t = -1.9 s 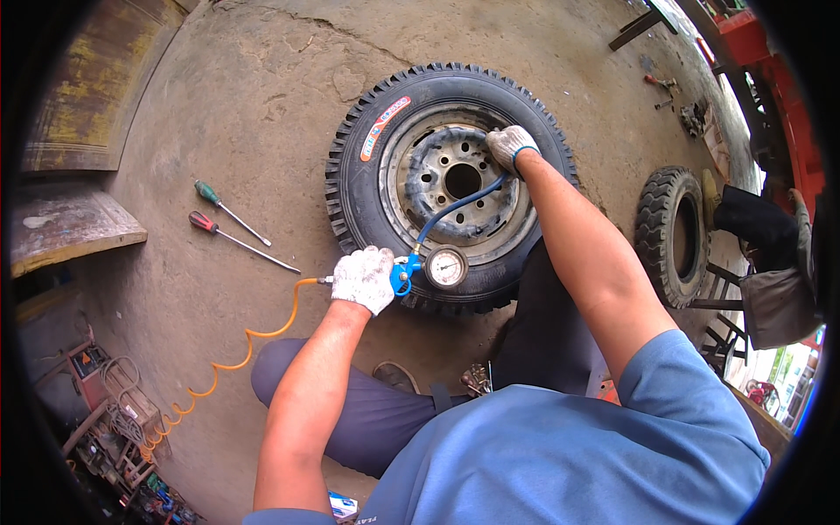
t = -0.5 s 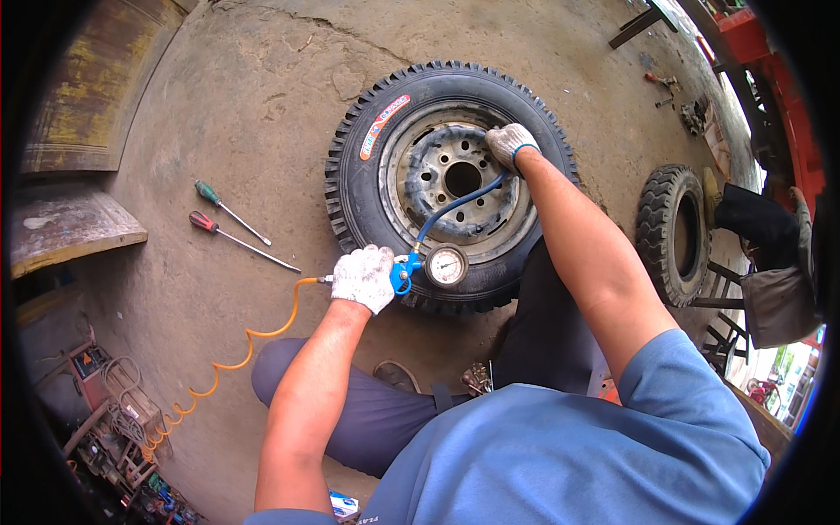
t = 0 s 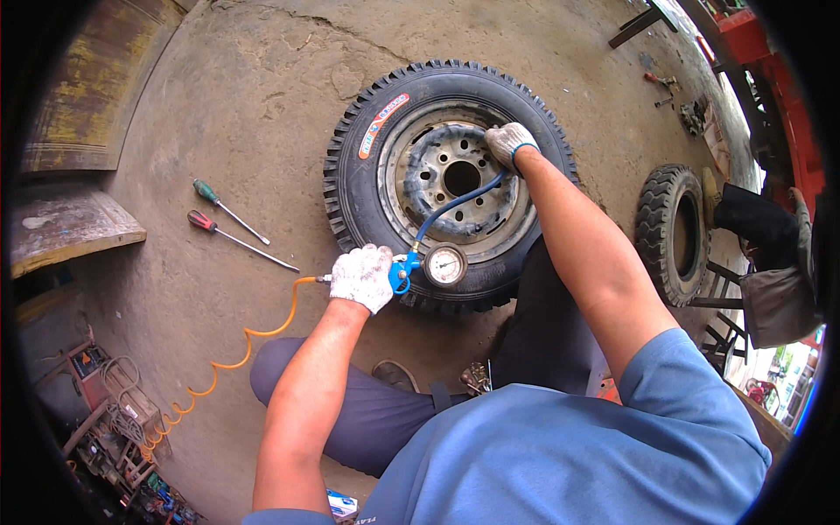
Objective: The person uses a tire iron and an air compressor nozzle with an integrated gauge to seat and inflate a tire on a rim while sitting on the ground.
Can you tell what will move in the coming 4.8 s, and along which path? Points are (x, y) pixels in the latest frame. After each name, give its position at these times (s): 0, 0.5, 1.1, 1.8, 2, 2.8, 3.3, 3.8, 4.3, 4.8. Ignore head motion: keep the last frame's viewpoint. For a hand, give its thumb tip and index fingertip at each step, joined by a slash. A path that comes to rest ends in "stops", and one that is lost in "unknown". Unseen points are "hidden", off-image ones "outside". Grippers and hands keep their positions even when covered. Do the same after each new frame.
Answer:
blue tire inflator with gauge and hose: (408, 265) (409, 265) (409, 265) (409, 264) (409, 265) (408, 265) (404, 256) (395, 241) stops
left hand: (385, 271)/(380, 263) (390, 270)/(380, 262) (389, 270)/(380, 263) (388, 270)/(380, 263) (387, 270)/(379, 263) (391, 270)/(378, 262) (385, 260)/(374, 254) (377, 247)/(366, 242) (377, 247)/(366, 242) (375, 244)/(365, 231)

